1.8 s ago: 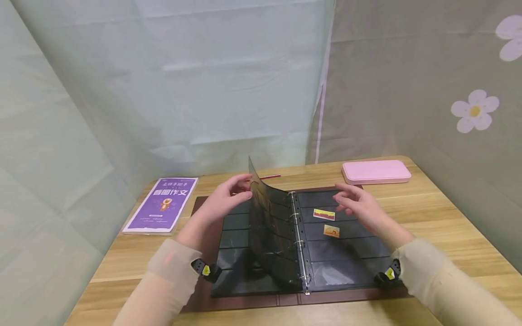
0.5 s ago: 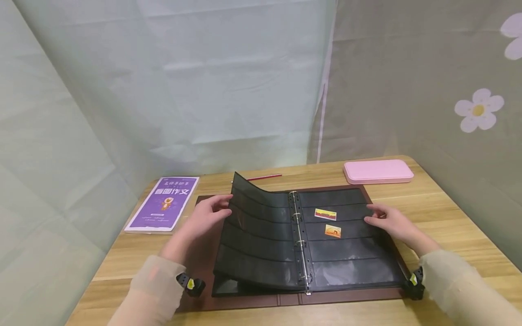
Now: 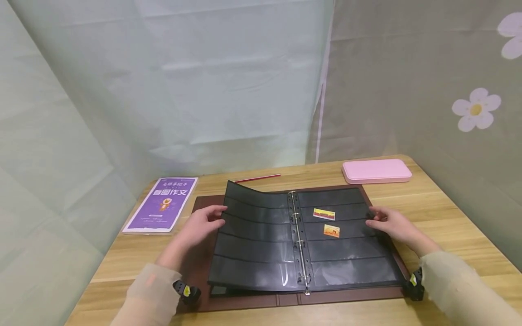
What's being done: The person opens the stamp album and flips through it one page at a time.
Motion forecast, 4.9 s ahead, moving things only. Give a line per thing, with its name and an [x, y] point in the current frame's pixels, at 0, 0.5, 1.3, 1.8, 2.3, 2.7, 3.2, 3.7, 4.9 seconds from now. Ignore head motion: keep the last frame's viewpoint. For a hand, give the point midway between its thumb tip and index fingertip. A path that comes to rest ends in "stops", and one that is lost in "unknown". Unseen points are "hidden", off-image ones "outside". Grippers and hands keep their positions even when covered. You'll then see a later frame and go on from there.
black stamp album page with yellow and orange stamps: [343, 238] [343, 238] [343, 238] [343, 238] [343, 238] [343, 238] [345, 236] [345, 234] [347, 228]
left hand: [217, 215] [216, 225] [216, 234] stops
right hand: [360, 216] [364, 220] [361, 221] [360, 221] [361, 220] [362, 218] [364, 215] [364, 210] [361, 196]

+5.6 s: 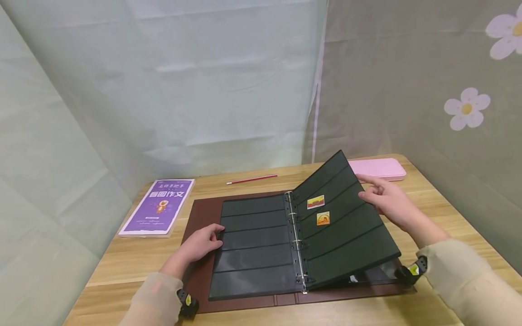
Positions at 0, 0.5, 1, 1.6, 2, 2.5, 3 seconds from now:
black stamp album page with yellow and orange stamps: [342, 222] [336, 219] [328, 218] [322, 216] [315, 216] [308, 216] [302, 216]
right hand: [349, 184] [337, 178] [324, 173] [311, 169] [299, 166] [287, 164] [282, 165]

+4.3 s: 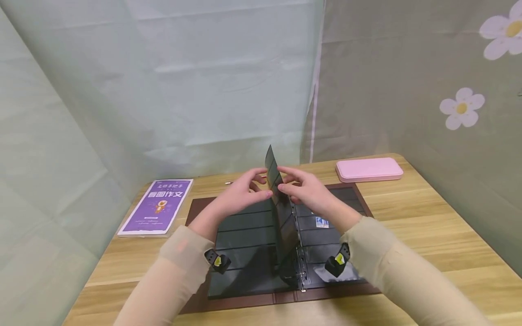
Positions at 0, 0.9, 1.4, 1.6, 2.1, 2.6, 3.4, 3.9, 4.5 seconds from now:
black stamp album page with yellow and orange stamps: [284, 217] [282, 219] [278, 221] [276, 221] [270, 223] [265, 224] [255, 229] [252, 234] [251, 240]
left hand: [261, 181] [266, 178] [257, 174] [254, 173] [244, 177] [235, 180] [219, 193] [212, 202] [209, 217]
right hand: [269, 177] [268, 174] [276, 177] [283, 178] [304, 184] [314, 193] [338, 207] [344, 212] [349, 217]

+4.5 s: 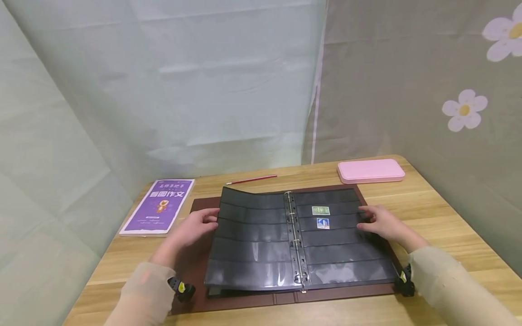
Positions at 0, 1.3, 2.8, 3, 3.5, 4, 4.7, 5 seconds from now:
black stamp album page with green and blue stamps: [339, 236] [339, 236] [342, 233] [342, 232] [343, 226] [336, 217] [325, 213] [317, 214]
left hand: [210, 217] [213, 231] [214, 232] [213, 232] [213, 232] [216, 225] [224, 211] [229, 208]
right hand: [350, 218] [356, 216] [352, 205] [351, 202] [349, 189] [339, 176] [319, 167] [310, 166]

